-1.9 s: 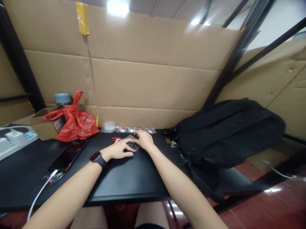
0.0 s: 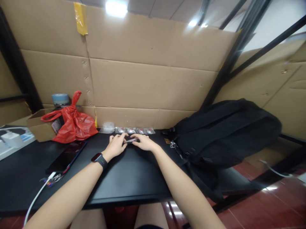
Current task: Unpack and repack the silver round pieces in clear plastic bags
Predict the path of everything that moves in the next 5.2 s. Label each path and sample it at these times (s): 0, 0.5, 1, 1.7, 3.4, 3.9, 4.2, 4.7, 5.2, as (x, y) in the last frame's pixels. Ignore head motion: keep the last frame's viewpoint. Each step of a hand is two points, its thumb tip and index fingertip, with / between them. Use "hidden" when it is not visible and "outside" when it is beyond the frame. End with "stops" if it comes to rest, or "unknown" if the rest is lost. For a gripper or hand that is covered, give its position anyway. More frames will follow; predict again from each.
clear plastic bag with silver discs: (131, 141) (132, 142) (137, 136) stops
silver round disc: hidden hidden hidden (146, 141) (145, 142) (141, 142) (139, 139) (131, 141) (130, 139)
left hand: (127, 144)/(128, 137) (125, 142)/(127, 138) (108, 129)/(110, 134) (106, 141)/(108, 143) (51, 175)/(48, 165) (114, 145)/(117, 144) (115, 143)/(115, 145) (115, 145)/(117, 146) (122, 138)/(123, 140)
right hand: (133, 143)/(130, 139) (138, 141)/(136, 136) (142, 136)/(141, 134) (145, 142)/(146, 140) (145, 144)/(144, 139) (140, 143)/(141, 139) (138, 142)/(137, 138) (129, 145)/(128, 139) (128, 143)/(129, 136)

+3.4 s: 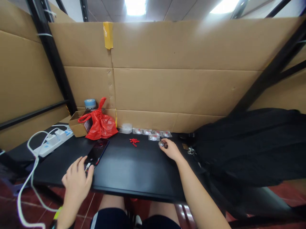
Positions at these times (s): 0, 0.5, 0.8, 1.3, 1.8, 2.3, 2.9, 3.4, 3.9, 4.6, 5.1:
silver round disc: (162, 144) (158, 144) (156, 142) (148, 142) (148, 141) (145, 141) (145, 141) (145, 141) (148, 148) (146, 153) (146, 153)
left hand: (90, 165)/(87, 157) (133, 145)/(136, 145) (134, 144)/(134, 146) (134, 145)/(135, 146) (141, 140)/(141, 142) (143, 141)/(144, 143) (143, 142)/(143, 143) (144, 142)/(144, 143) (134, 142)/(136, 140) (137, 145)/(139, 141) (139, 143)/(139, 145)
right hand: (162, 147)/(161, 141) (157, 146)/(158, 141) (155, 145)/(154, 141) (147, 147)/(146, 141) (146, 146)/(147, 138) (144, 147)/(146, 138) (144, 147)/(146, 141) (146, 141)/(145, 145) (150, 147)/(151, 149) (157, 148)/(156, 143) (153, 143)/(153, 138)

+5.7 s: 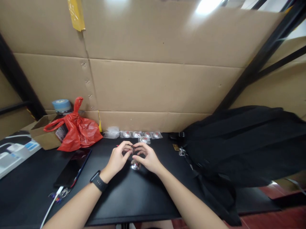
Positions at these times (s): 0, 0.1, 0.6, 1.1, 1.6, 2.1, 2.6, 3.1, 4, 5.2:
silver round disc: (135, 165) (135, 165) (135, 165) (135, 165) (135, 165) (134, 165) (136, 153) (137, 152) (142, 149) (150, 145)
silver round disc: (135, 150) (135, 150) (135, 152) (134, 151) (134, 154) (130, 151) (134, 153) (136, 152) (141, 148) (149, 145)
left hand: (132, 151)/(133, 146) (132, 151)/(132, 146) (132, 152)/(133, 146) (131, 148)/(134, 146) (135, 156)/(137, 152) (127, 150)/(129, 152) (131, 151)/(132, 152) (134, 152)/(135, 154) (108, 143)/(111, 139) (140, 170)/(144, 166)
right hand: (133, 158)/(134, 147) (133, 158)/(134, 147) (135, 152)/(137, 152) (137, 150)/(136, 153) (136, 151)/(136, 154) (136, 167)/(135, 168) (137, 151)/(137, 153) (136, 153)/(135, 148) (139, 150)/(140, 144) (145, 149)/(145, 142)

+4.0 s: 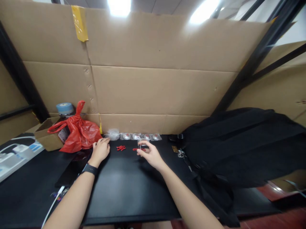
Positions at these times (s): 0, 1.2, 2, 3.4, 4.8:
silver round disc: (141, 149) (149, 146) (144, 156) (135, 152) (132, 153)
silver round disc: (140, 149) (148, 145) (143, 156) (135, 152) (132, 153)
small clear plastic bag: hidden (144, 159) (134, 152) (135, 155) (132, 153)
left hand: (108, 145)/(111, 140) (139, 171)/(143, 167) (137, 169)/(140, 161) (133, 164)/(137, 163) (130, 159)/(131, 152)
right hand: (137, 151)/(139, 146) (144, 150)/(144, 144) (140, 168)/(143, 162) (137, 160)/(137, 156) (138, 157)/(134, 152)

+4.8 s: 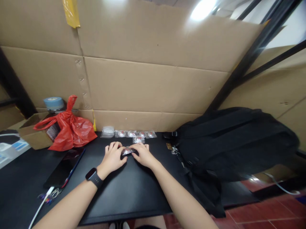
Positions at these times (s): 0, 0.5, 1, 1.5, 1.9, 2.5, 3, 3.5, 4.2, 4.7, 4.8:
silver round disc: (127, 151) (126, 151) (127, 151) (125, 145) (124, 138) stops
silver round disc: (127, 151) (126, 151) (127, 151) (125, 145) (124, 138) stops
small clear plastic bag: (127, 151) (126, 151) (127, 151) (125, 145) (124, 138) stops
silver round disc: hidden hidden hidden hidden hidden (141, 147) (127, 146) (128, 147) (131, 152) (127, 156) (127, 156)
left hand: (125, 156)/(126, 150) (122, 150)/(121, 153) (122, 152)/(124, 153) (115, 149)/(118, 148) (117, 148)/(118, 147) (125, 150)/(125, 151) (125, 147)/(126, 147) (126, 149)/(126, 149) (112, 145)/(114, 144) (114, 148)/(115, 150) (115, 148)/(115, 149)
right hand: (133, 154)/(129, 149) (134, 151)/(133, 147) (132, 155)/(130, 153) (129, 155)/(127, 149) (127, 147)/(126, 141) (140, 150)/(138, 145) (125, 154)/(125, 142) (126, 148)/(130, 149) (133, 150)/(134, 153) (142, 153)/(141, 149) (142, 152)/(141, 149)

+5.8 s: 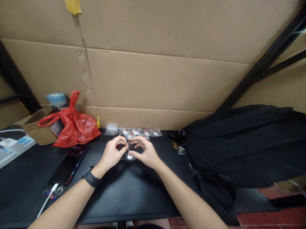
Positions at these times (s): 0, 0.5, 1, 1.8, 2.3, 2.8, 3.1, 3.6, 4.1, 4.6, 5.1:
silver round disc: (131, 156) (131, 156) (131, 156) (129, 154) (130, 148) (128, 150) (130, 153) (132, 151) (129, 150) (136, 146) (138, 143)
silver round disc: (130, 146) (130, 147) (135, 152) (141, 159) (132, 148) (129, 150) (130, 153) (132, 151) (130, 149) (136, 146) (138, 143)
left hand: (128, 147)/(126, 145) (127, 146)/(124, 146) (123, 146)/(126, 144) (129, 152)/(129, 154) (129, 146)/(130, 148) (126, 143)/(127, 148) (129, 144)/(130, 147) (130, 149)/(129, 147) (128, 145)/(128, 147) (114, 140)/(115, 139) (115, 139)/(114, 136)
right hand: (129, 153)/(131, 141) (132, 145)/(130, 148) (137, 151)/(138, 153) (143, 156)/(143, 159) (132, 146)/(133, 146) (129, 150)/(129, 145) (131, 149)/(132, 146) (134, 145)/(133, 143) (131, 154)/(126, 144) (132, 152)/(132, 141) (135, 149)/(134, 138)

